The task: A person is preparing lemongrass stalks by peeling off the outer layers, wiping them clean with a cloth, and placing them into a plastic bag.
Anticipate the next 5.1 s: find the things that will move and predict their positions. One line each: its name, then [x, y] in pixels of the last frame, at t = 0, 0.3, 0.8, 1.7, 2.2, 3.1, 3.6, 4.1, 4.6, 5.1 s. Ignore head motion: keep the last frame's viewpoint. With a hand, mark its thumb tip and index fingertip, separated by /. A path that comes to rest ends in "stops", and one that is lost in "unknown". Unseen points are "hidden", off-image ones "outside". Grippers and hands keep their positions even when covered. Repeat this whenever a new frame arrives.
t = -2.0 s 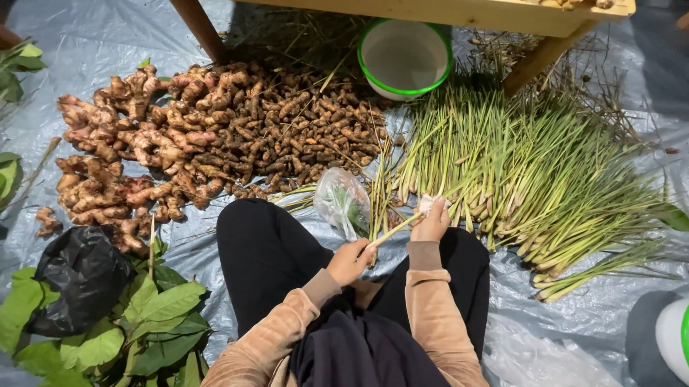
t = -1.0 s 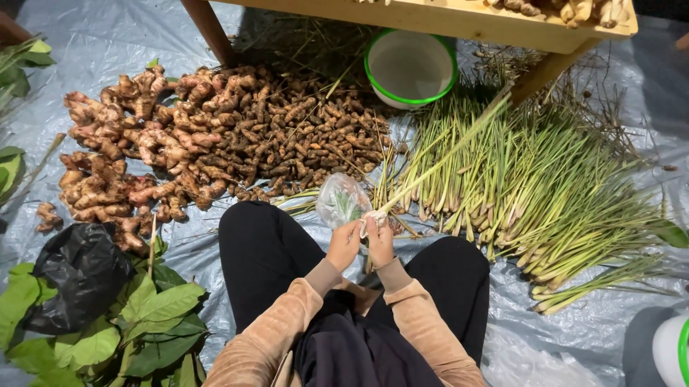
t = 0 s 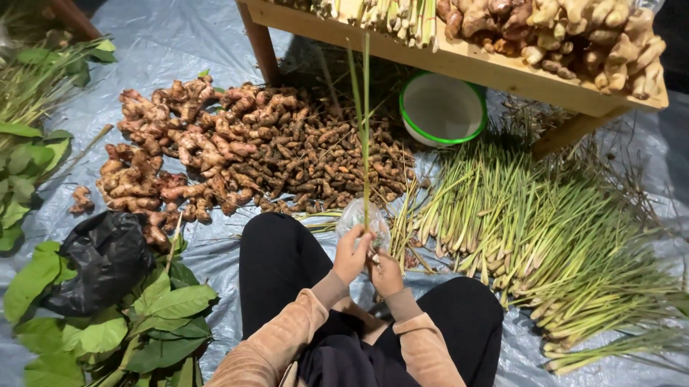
white cloth: [374, 256] [380, 251] [387, 248] [390, 238] [389, 229] [483, 248] [592, 365] [598, 353] [604, 340] [611, 326]
lemongrass stalk: [365, 145] [293, 102] outside hidden hidden hidden hidden hidden hidden hidden
lemongrass stalk: [614, 348] [614, 348] [614, 348] [614, 348] [614, 348] [614, 348] [614, 348] [614, 348] [620, 342] outside
left hand: [367, 233]/[373, 240] [311, 202]/[321, 198] [278, 91]/[271, 60] unknown
right hand: [368, 258]/[368, 261] [374, 251]/[375, 255] [379, 246]/[382, 246] [382, 235]/[385, 236] [384, 224]/[386, 228] [487, 244]/[486, 246] [585, 353]/[589, 368] [581, 348]/[578, 363] [561, 340]/[569, 355] [594, 308]/[609, 320]

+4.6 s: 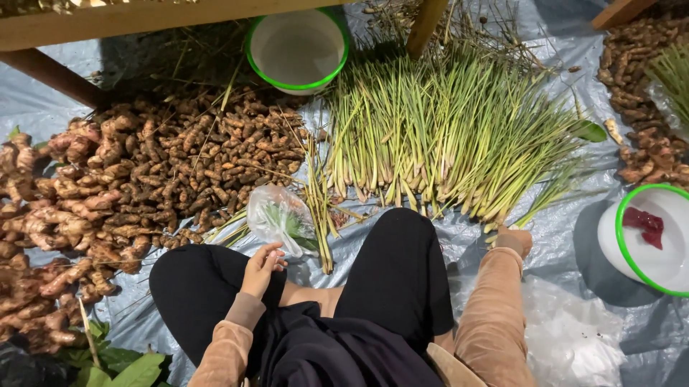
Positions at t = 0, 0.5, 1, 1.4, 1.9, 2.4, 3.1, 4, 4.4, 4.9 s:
white cloth: [528, 211] [528, 198] [491, 187] [452, 182] [439, 181] [458, 194] [314, 249] [333, 225] [324, 233] [343, 233]
lemongrass stalk: [541, 201] [589, 156] hidden hidden hidden hidden hidden hidden hidden hidden
lemongrass stalk: hidden hidden hidden hidden [460, 132] [481, 129] [301, 152] [324, 144] [344, 143] [331, 158]
left hand: [273, 252]/[279, 244] [276, 253]/[282, 244] [276, 254]/[282, 245] [277, 255]/[283, 246] [277, 257]/[282, 248] [299, 252]/[306, 243] [301, 256]/[308, 251] [327, 255]/[331, 257] [338, 257]/[340, 261] [324, 256]/[326, 256]
right hand: [497, 227]/[508, 235] [510, 190]/[525, 193] [482, 178]/[490, 183] [442, 184]/[455, 181] [435, 185]/[448, 187] [453, 180]/[461, 179] [302, 247]/[305, 244] [348, 209]/[330, 202] [349, 215]/[320, 213] [371, 212]/[338, 209]

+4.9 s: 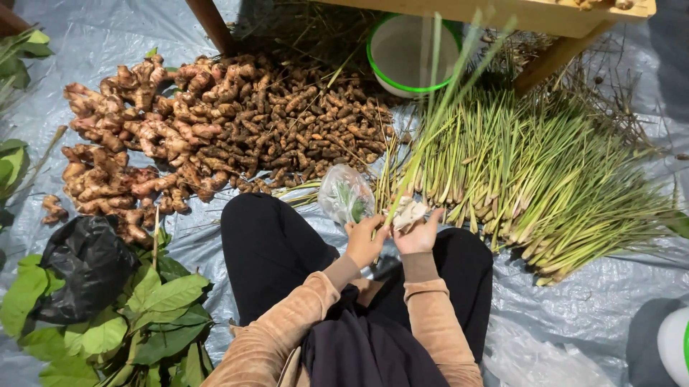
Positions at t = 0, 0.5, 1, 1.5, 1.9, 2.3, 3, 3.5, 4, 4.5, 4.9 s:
white cloth: [409, 214] [387, 209] [381, 204] [394, 207] [408, 200] [417, 200] [521, 207] [439, 200] [389, 205] [384, 209] [381, 208]
lemongrass stalk: [426, 140] [430, 149] [422, 132] [443, 149] [424, 188] [414, 207] [390, 237] [474, 155] [433, 153] [443, 135] [414, 122]
left hand: [388, 226]/[389, 227] [376, 228]/[382, 217] [372, 218]/[378, 209] [381, 224]/[380, 229] [366, 244]/[365, 250] [338, 260]/[338, 264] [292, 273]/[297, 273] [377, 230]/[383, 233] [382, 222]/[383, 218] [368, 220]/[379, 219] [367, 202]/[369, 187]
right hand: [445, 203]/[411, 191] [398, 204]/[390, 191] [374, 207]/[378, 192] [395, 202]/[389, 205] [418, 193]/[410, 197] [432, 191]/[425, 192] [536, 205]/[537, 201] [465, 194]/[443, 184] [393, 201]/[385, 203] [383, 201]/[376, 206] [375, 216]/[372, 216]

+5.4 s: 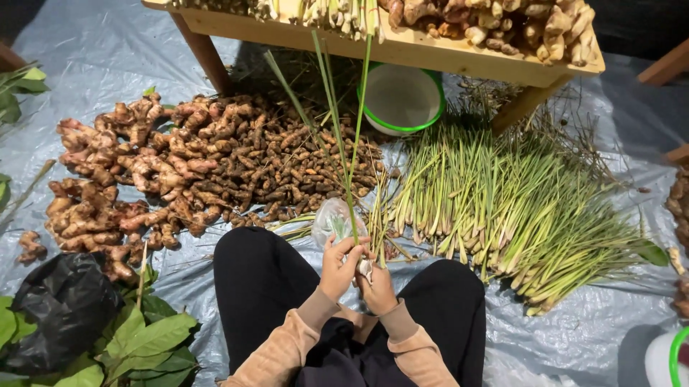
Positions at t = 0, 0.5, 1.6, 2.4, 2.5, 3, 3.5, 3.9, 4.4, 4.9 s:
white cloth: [365, 268] [364, 266] [397, 255] [372, 267] [371, 267] [389, 257] [446, 250] [428, 243] [432, 255] [427, 252]
lemongrass stalk: [347, 177] [331, 185] [467, 192] [429, 198] [428, 206] [409, 231] [367, 239] [164, 103] outside hidden
left hand: [361, 243]/[367, 256] [363, 244]/[368, 254] [371, 260]/[374, 256] [363, 272]/[365, 270] [357, 273]/[359, 277] [347, 287]/[352, 293] [294, 282]/[300, 286] [236, 178]/[248, 179] [167, 1]/outside outside
right hand: [357, 272]/[356, 279] [349, 270]/[357, 268] [392, 249]/[384, 254] [366, 258]/[361, 264] [363, 263]/[358, 266] [385, 248]/[378, 253] [465, 240]/[455, 236] [444, 232]/[432, 231] [443, 243]/[432, 245] [439, 239]/[427, 240]

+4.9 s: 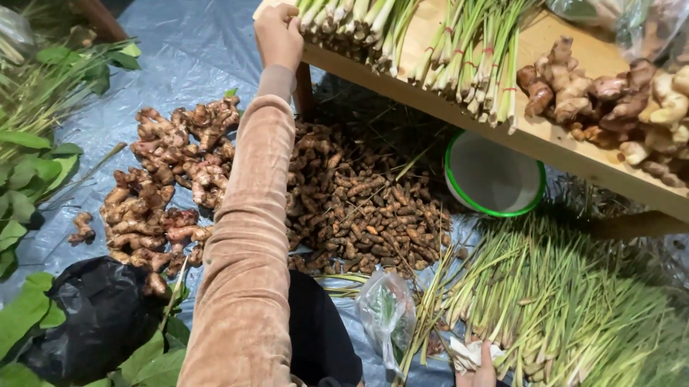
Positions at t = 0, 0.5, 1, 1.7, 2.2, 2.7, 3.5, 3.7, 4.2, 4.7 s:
white cloth: [472, 353] [466, 348] [470, 333] outside outside outside outside outside outside outside
bunch of dry lemongrass peels: [426, 314] [426, 314] [426, 314] [426, 314] [426, 314] [426, 314] [426, 314] [426, 314] [434, 316] [447, 300]
left hand: [294, 19]/[297, 14] [294, 34]/[299, 27] [426, 313]/[436, 311] [393, 373]/[396, 376] [394, 376]/[397, 380] [395, 378]/[397, 381] [398, 377]/[400, 381] [399, 381]/[395, 378] [409, 383]/[398, 385] [435, 357]/[426, 350]
right hand: [490, 343]/[474, 338] [485, 341]/[475, 334] [485, 327]/[477, 321] outside outside outside [553, 386]/outside outside stops

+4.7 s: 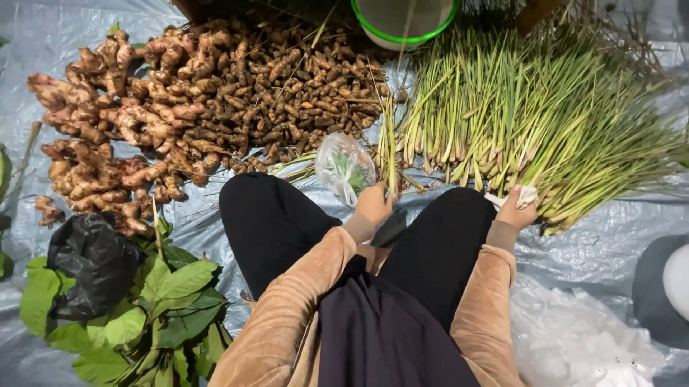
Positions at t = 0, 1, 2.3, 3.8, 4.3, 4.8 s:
white cloth: [521, 197] [519, 200] [518, 199] [534, 197] [445, 198] [406, 204]
lemongrass stalk: [554, 151] [554, 151] [554, 151] [566, 148] [505, 99] [385, 100]
clear plastic bag with herbs: [344, 167] [341, 166] [286, 142] stops
left hand: [391, 195]/[384, 195] [324, 160]/[331, 137] [255, 130]/[249, 125] [360, 219]/[360, 200] [402, 198]/[411, 186] [379, 194]/[383, 201]
right hand: [516, 185]/[523, 189] [515, 187]/[521, 192] [511, 186]/[520, 192] [525, 187]/[524, 197] [448, 181]/[440, 186] [421, 209]/[404, 189]

